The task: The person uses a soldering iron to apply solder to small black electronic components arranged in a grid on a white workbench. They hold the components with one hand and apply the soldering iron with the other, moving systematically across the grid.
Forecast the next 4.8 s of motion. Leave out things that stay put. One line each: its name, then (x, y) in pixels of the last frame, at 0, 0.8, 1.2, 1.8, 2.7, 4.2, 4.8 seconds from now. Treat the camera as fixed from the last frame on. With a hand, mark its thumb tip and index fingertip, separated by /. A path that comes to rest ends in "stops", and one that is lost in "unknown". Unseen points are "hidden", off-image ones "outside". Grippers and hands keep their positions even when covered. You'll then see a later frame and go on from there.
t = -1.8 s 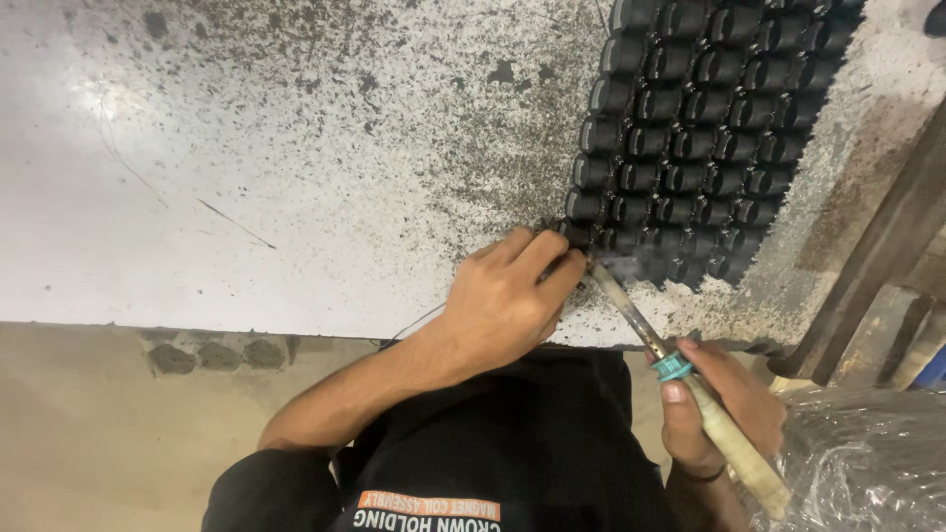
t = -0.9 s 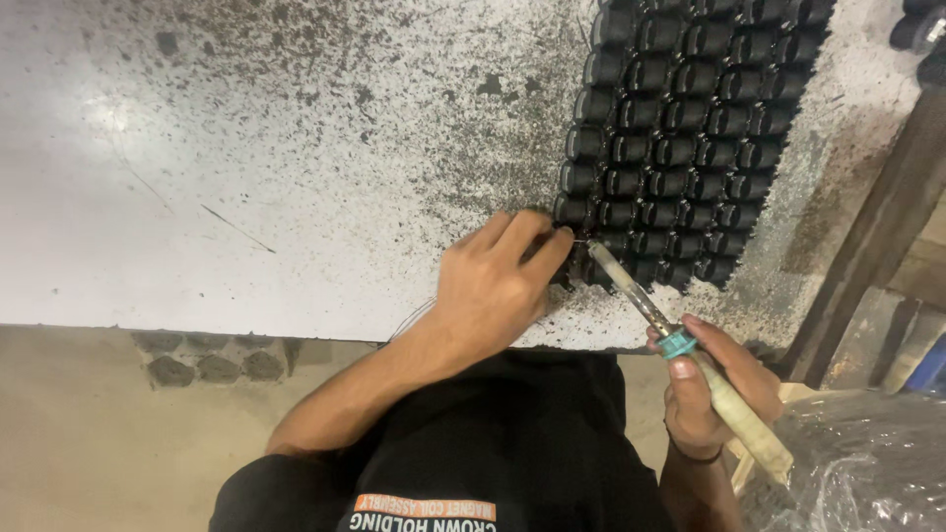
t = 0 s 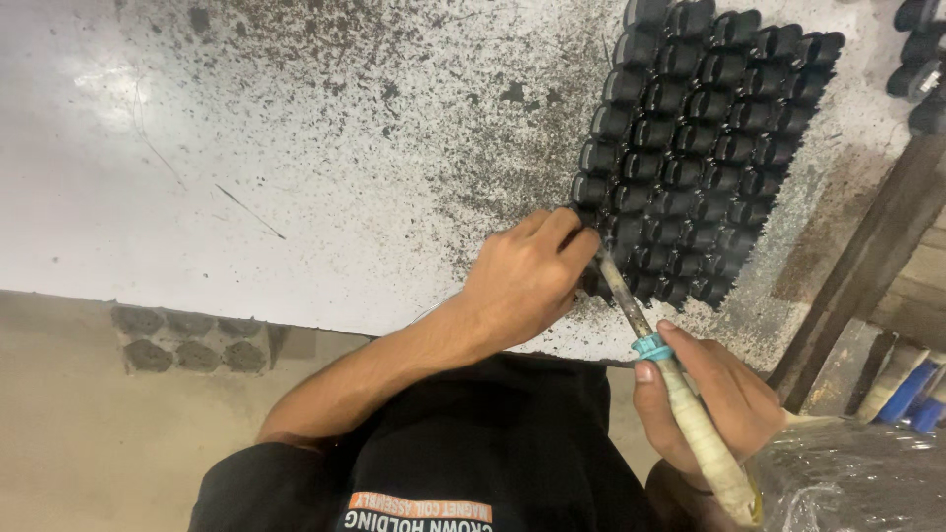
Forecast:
soldering iron with teal collar and yellow cord: (653, 349) (694, 318) (674, 310) (712, 282) (714, 264) (708, 227) (748, 206)
thin solder wire: (599, 241) (616, 214) (615, 201) (623, 173) (622, 164) (643, 135) (647, 92)
left hand: (570, 275)/(590, 240) (578, 240)/(589, 221) (583, 238)/(598, 213) (586, 182)/(609, 156) (580, 197)/(598, 164) (607, 156)/(620, 141) (605, 107)/(628, 87)
right hand: (647, 367)/(669, 331) (701, 329)/(713, 298) (671, 321)/(696, 286) (724, 300)/(735, 261) (716, 280)/(736, 245) (702, 235)/(729, 210) (761, 221)/(777, 183)

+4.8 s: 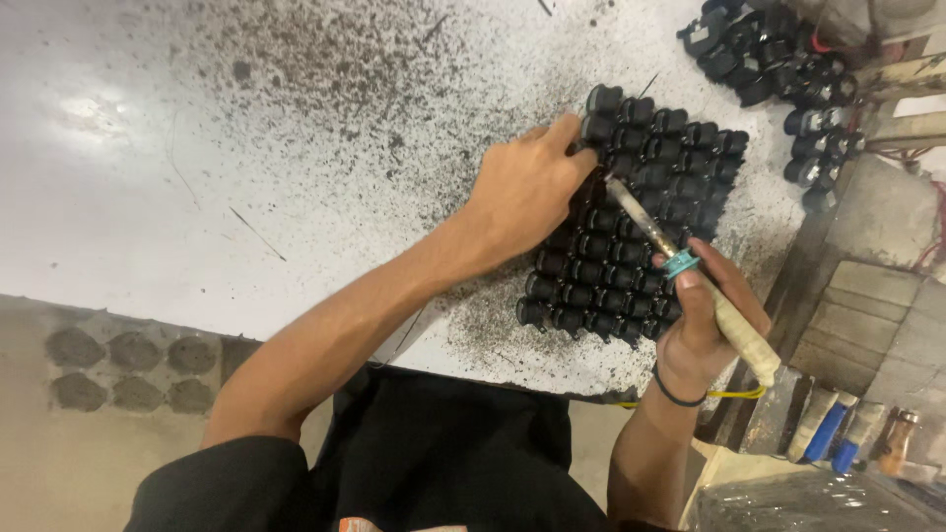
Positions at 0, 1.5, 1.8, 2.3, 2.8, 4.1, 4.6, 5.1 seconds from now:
soldering iron with teal collar and yellow cord: (680, 263) (695, 222) (688, 221) (683, 213) (703, 216) (697, 182) (696, 178) (750, 226)
thin solder wire: (599, 167) (616, 124) (606, 142) (611, 137) (615, 135) (625, 104) (624, 101) (613, 43)
left hand: (566, 176)/(584, 162) (596, 124)/(617, 103) (571, 157)/(577, 153) (584, 156)/(585, 152) (586, 157)/(612, 136) (596, 122)/(594, 119) (597, 121)/(610, 106) (589, 62)/(598, 46)
right hand: (690, 276)/(701, 246) (696, 233)/(707, 202) (690, 230)/(704, 199) (683, 223)/(700, 190) (703, 221)/(716, 188) (699, 190)/(712, 156) (695, 190)/(708, 156) (742, 231)/(764, 197)

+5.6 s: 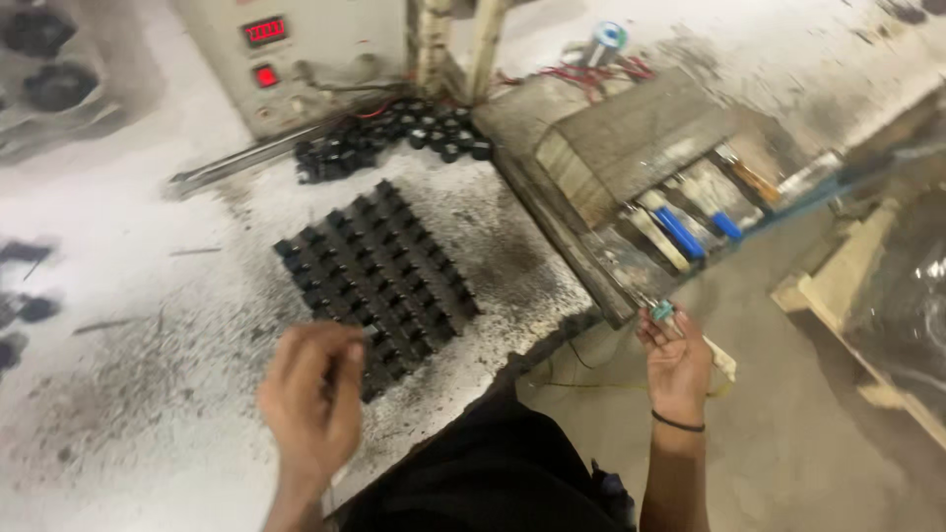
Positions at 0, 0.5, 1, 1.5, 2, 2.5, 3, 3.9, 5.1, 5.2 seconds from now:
soldering iron with teal collar and yellow cord: (662, 312) (631, 245) (629, 253) stops
soldering iron with cream handle and green cord: (639, 226) (639, 226) (649, 229) (533, 335) (470, 360) (466, 400) (454, 403) (453, 406) (448, 381) (445, 383)
thin solder wire: (364, 332) (501, 397) (502, 395) (558, 376) (501, 387) (382, 395) (382, 397) (385, 396) (373, 372) (376, 374)
left hand: (351, 345)/(360, 340) (493, 403)/(496, 399) (493, 401)/(495, 398) (544, 383)/(550, 373) (488, 396)/(497, 379) (377, 414)/(372, 388) (374, 416)/(374, 396) (379, 415)/(377, 392) (365, 384)/(365, 368) (369, 392)/(368, 375)
right hand: (682, 316)/(670, 307) (622, 268)/(628, 253) (659, 246)/(669, 237) (554, 365)/(558, 339) (518, 386)/(493, 337) (498, 406)/(481, 385) (486, 410)/(472, 390) (487, 416)/(474, 393) (484, 388)/(471, 368) (483, 390)/(471, 369)

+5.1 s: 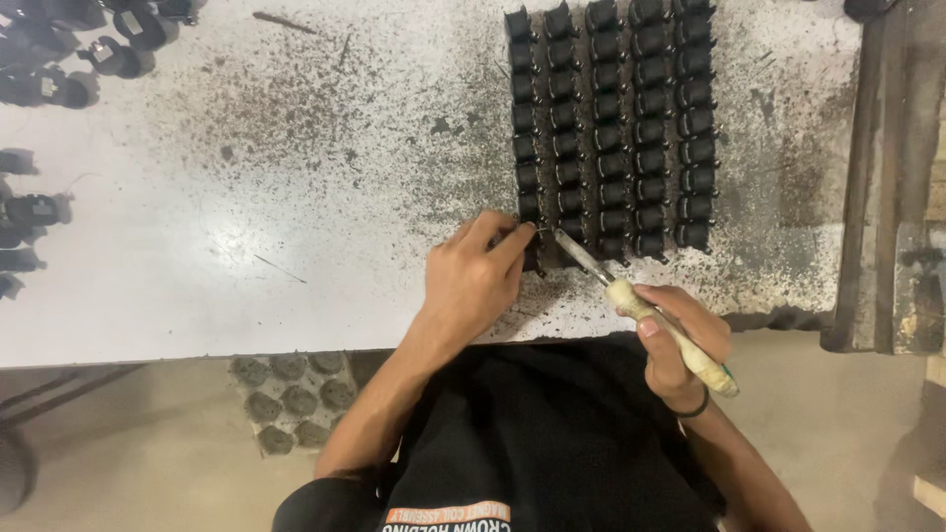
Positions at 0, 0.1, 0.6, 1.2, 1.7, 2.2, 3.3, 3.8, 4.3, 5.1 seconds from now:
soldering iron with cream handle and green cord: (630, 301) (626, 303) (628, 292) (632, 292) (628, 294) (666, 266) (650, 260) (636, 264) (666, 241) (639, 229)
thin solder wire: (538, 231) (538, 233) (542, 226) (540, 227) (539, 228) (542, 230) (546, 203) (542, 203) (554, 187) (550, 171)
left hand: (522, 237)/(533, 222) (520, 245)/(530, 229) (522, 240)/(533, 231) (523, 245)/(532, 230) (526, 237)/(532, 228) (504, 250)/(521, 232) (531, 220)/(530, 214) (524, 217)/(534, 205) (522, 209)/(532, 200) (524, 187)/(534, 174)
right hand: (647, 319)/(642, 286) (645, 320)/(642, 288) (655, 308)/(641, 279) (649, 312)/(643, 279) (654, 310)/(644, 278) (698, 288)/(687, 257) (677, 276)/(666, 254) (668, 278)/(660, 254) (698, 259)/(688, 233) (666, 239)/(655, 217)

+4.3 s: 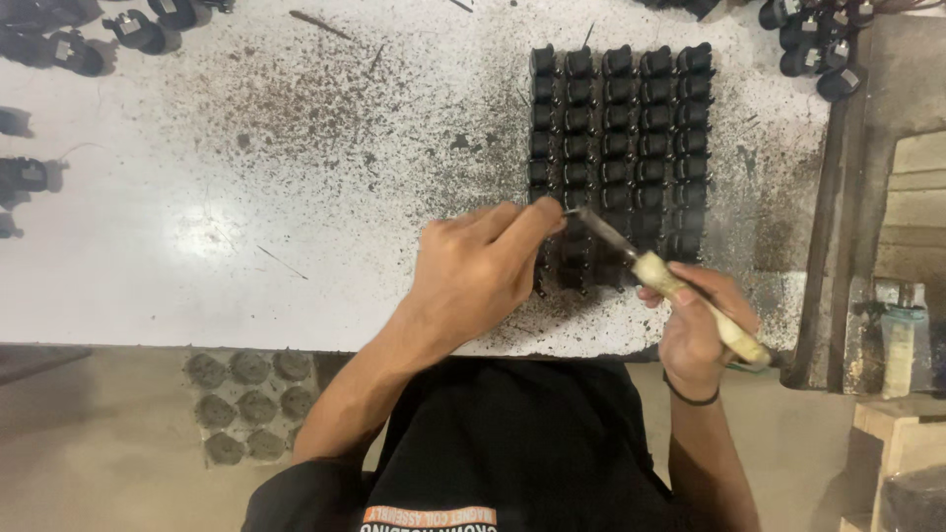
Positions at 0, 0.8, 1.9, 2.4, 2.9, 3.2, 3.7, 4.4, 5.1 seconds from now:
soldering iron with cream handle and green cord: (656, 275) (631, 261) (627, 260) (637, 240) (622, 232) (622, 230) (623, 232) (632, 204) (624, 203)
thin solder wire: (566, 213) (555, 199) (550, 194) (579, 132) (549, 167) (552, 169) (544, 170) (611, 57) (552, 141)
left hand: (534, 231)/(544, 223) (529, 210)/(539, 199) (528, 206)/(535, 201) (530, 171)/(541, 154) (525, 181)/(536, 171) (524, 184)/(545, 159) (523, 179)/(537, 170) (534, 113)/(564, 86) (528, 155)/(542, 145)
right hand: (684, 294)/(676, 270) (656, 273)/(647, 252) (655, 274)/(649, 255) (669, 254)/(662, 234) (648, 245)/(641, 224) (649, 242)/(641, 223) (654, 243)/(646, 222) (656, 218)/(647, 200) (649, 213)/(640, 195)

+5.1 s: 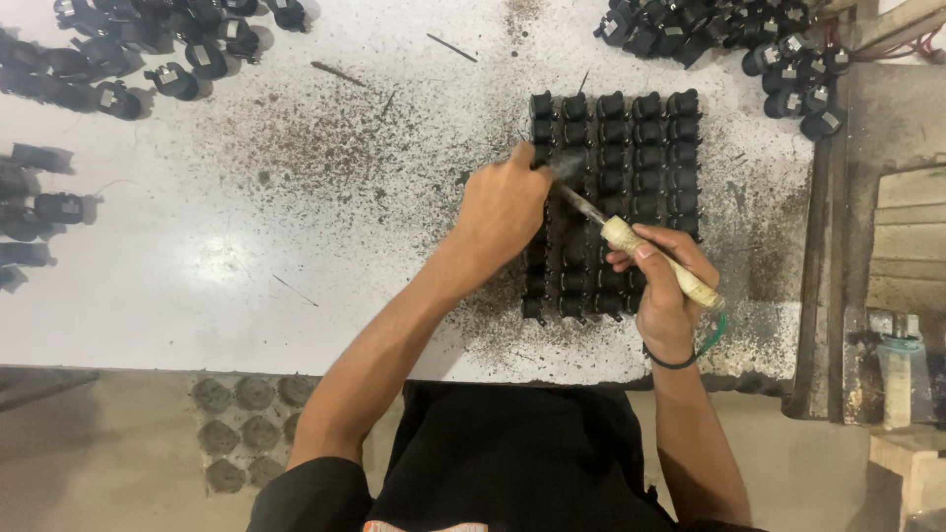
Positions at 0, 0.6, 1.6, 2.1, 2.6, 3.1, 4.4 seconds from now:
soldering iron with cream handle and green cord: (622, 236) (621, 237) (619, 212) (621, 207) (628, 203) (653, 186) (615, 178)
thin solder wire: (553, 177) (548, 178) (547, 152) (557, 151) (549, 145) (554, 140) (545, 122)
left hand: (530, 190)/(543, 181) (528, 186)/(540, 180) (524, 160)/(539, 151) (536, 162)/(539, 158) (532, 156)/(540, 152) (538, 144)/(542, 148) (533, 130)/(539, 122)
right hand: (646, 245)/(637, 228) (648, 246)/(640, 226) (639, 223)/(634, 202) (643, 214)/(635, 198) (647, 216)/(638, 197) (670, 198)/(661, 179) (632, 190)/(628, 171)

